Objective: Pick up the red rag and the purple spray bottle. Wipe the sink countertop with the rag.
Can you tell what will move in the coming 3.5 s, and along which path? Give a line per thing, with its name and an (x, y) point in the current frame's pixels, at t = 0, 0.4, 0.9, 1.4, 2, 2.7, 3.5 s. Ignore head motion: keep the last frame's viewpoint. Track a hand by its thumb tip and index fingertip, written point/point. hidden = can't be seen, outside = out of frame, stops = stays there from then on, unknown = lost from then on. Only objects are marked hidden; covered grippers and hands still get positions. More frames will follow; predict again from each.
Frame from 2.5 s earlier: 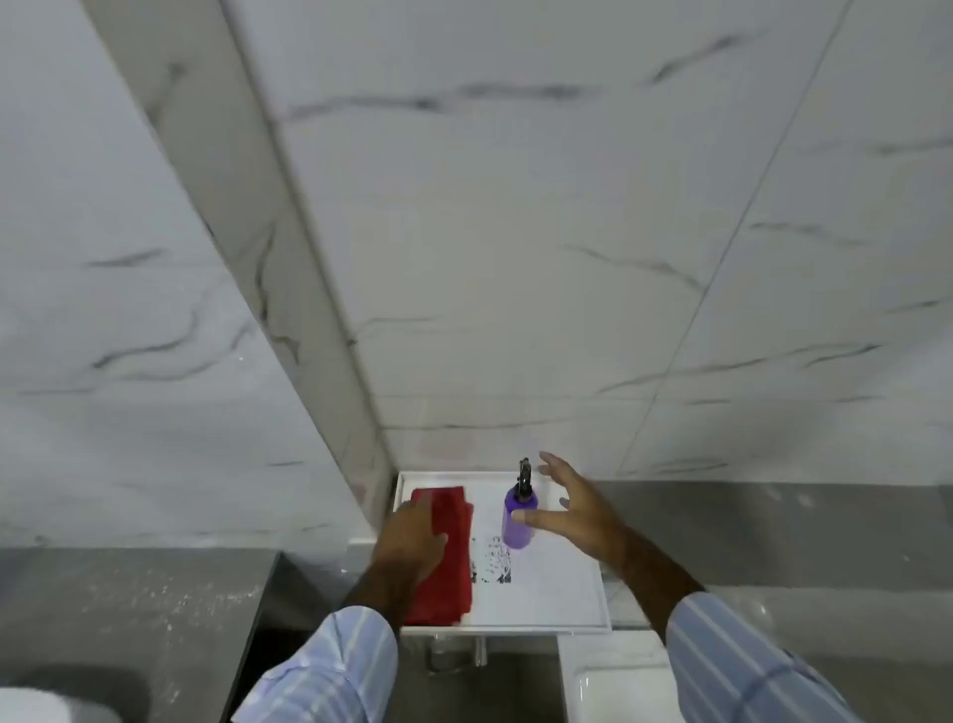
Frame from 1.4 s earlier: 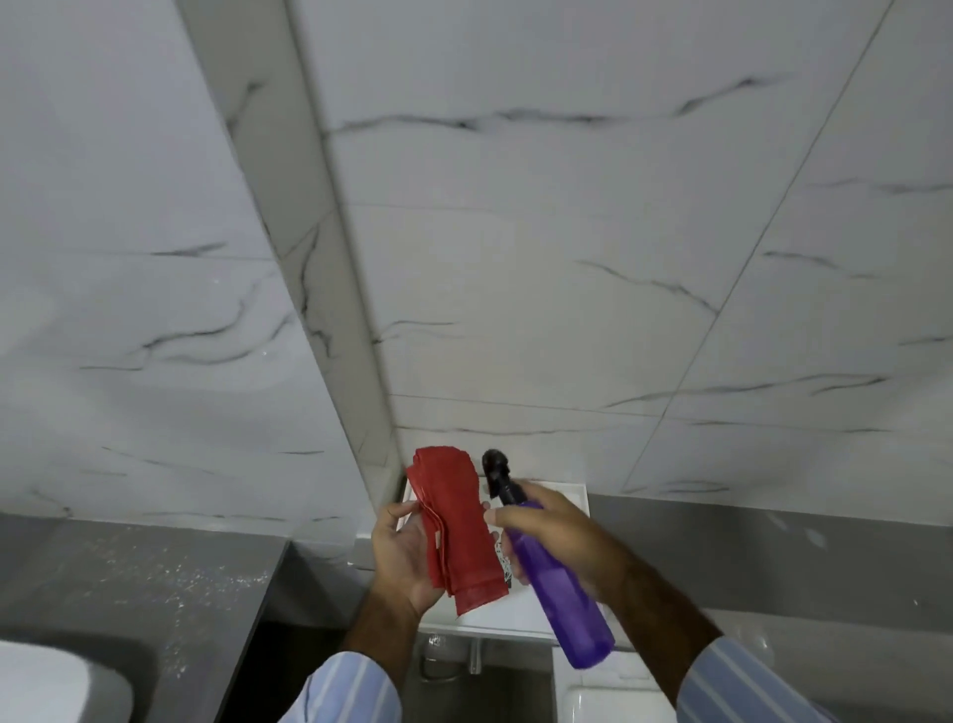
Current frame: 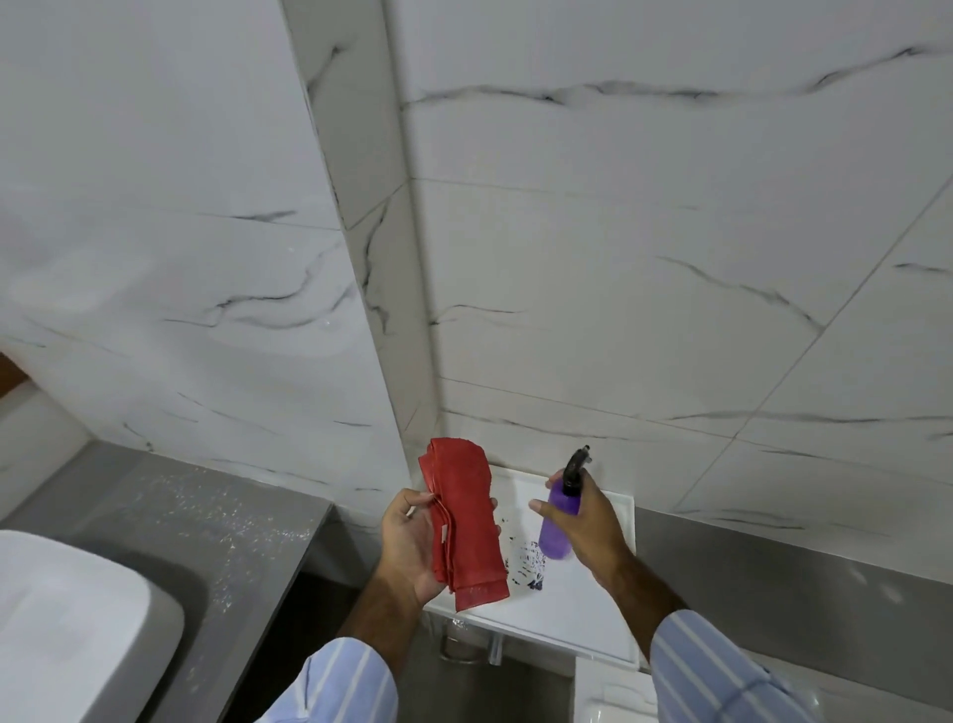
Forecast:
red rag: (465, 523) (459, 538) (394, 584) (169, 535) (124, 500) (86, 528) (88, 483)
purple spray bottle: (561, 511) (557, 521) (542, 530) hidden hidden hidden hidden
left hand: (440, 496)/(480, 491) (433, 511)/(477, 507) (364, 568)/(416, 550) (140, 557)/(165, 545) (68, 502)/(81, 491) outside outside
right hand: (529, 504)/(549, 485) (525, 530)/(544, 497) (468, 577)/(459, 603) (198, 486)/(221, 480) (149, 519)/(149, 502) (91, 577)/(61, 542) (60, 490)/(71, 464)

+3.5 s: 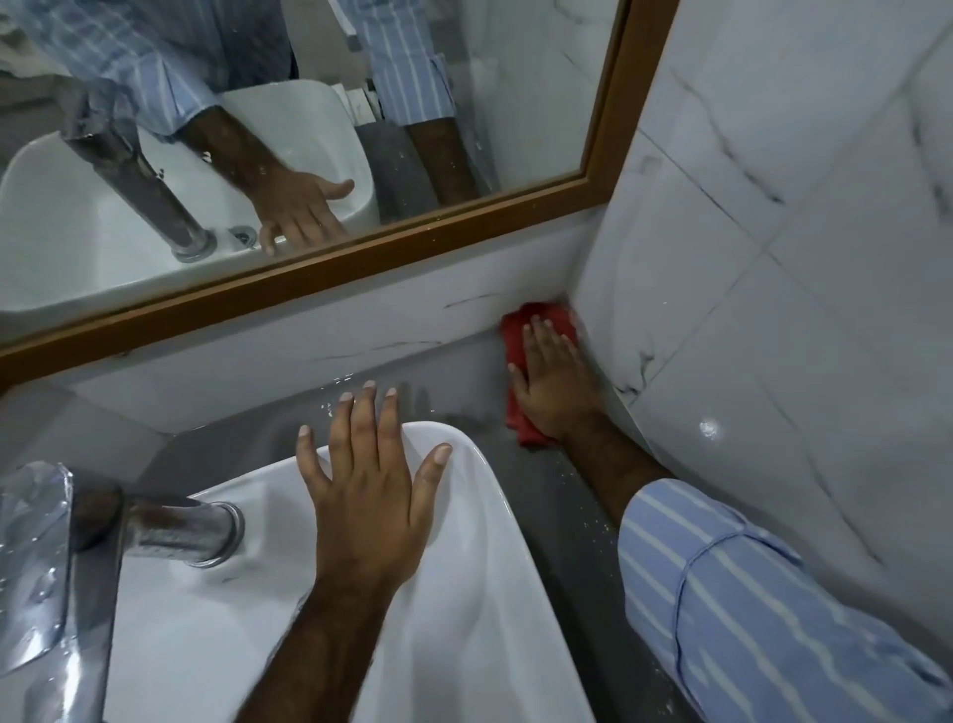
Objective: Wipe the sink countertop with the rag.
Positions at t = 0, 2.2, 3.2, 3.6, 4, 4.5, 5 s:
red rag: (536, 373) (703, 713) outside outside outside outside outside
left hand: (438, 439)/(393, 402) outside outside outside outside outside unknown
right hand: (513, 365)/(532, 330) (671, 711)/(690, 633) outside outside outside outside outside

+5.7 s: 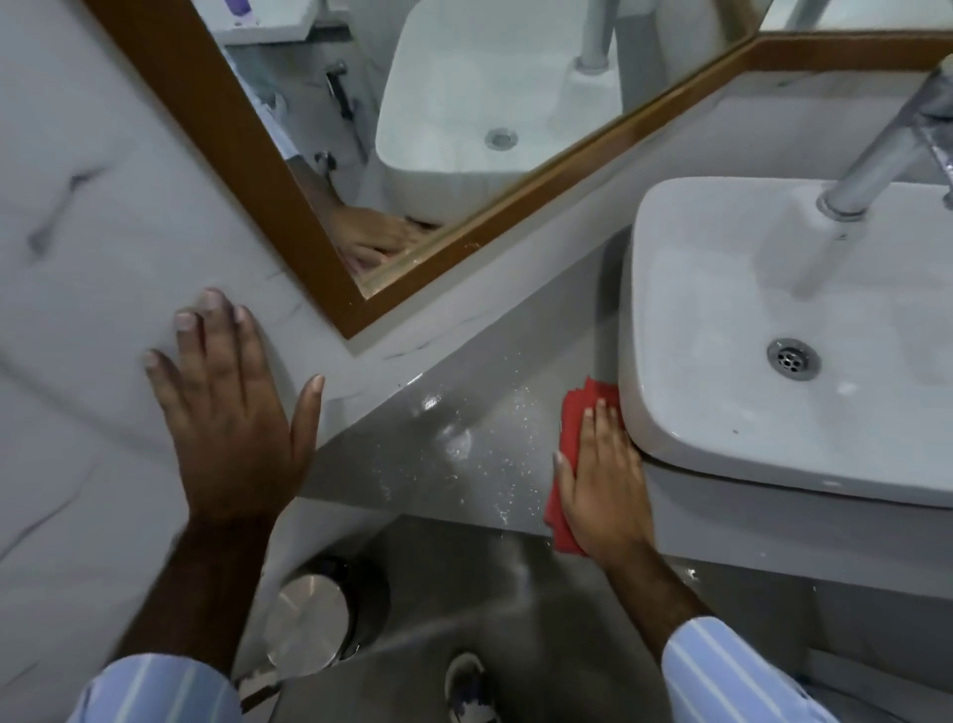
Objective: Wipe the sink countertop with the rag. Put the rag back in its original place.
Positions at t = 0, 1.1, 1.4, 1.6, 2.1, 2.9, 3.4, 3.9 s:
red rag: (584, 465) (344, 478) (437, 466) (421, 444) (542, 471) (610, 494) (760, 603) outside
left hand: (314, 373)/(224, 307) (307, 374)/(225, 305) (307, 374)/(226, 309) (313, 375)/(232, 310) (317, 377)/(233, 314) (574, 435)/(553, 420) (696, 571)/(687, 556) outside
right hand: (563, 455)/(597, 413) (332, 532)/(325, 480) (420, 466)/(446, 418) (371, 439)/(413, 402) (511, 493)/(532, 429) (667, 550)/(662, 559) (858, 649)/(858, 651) outside

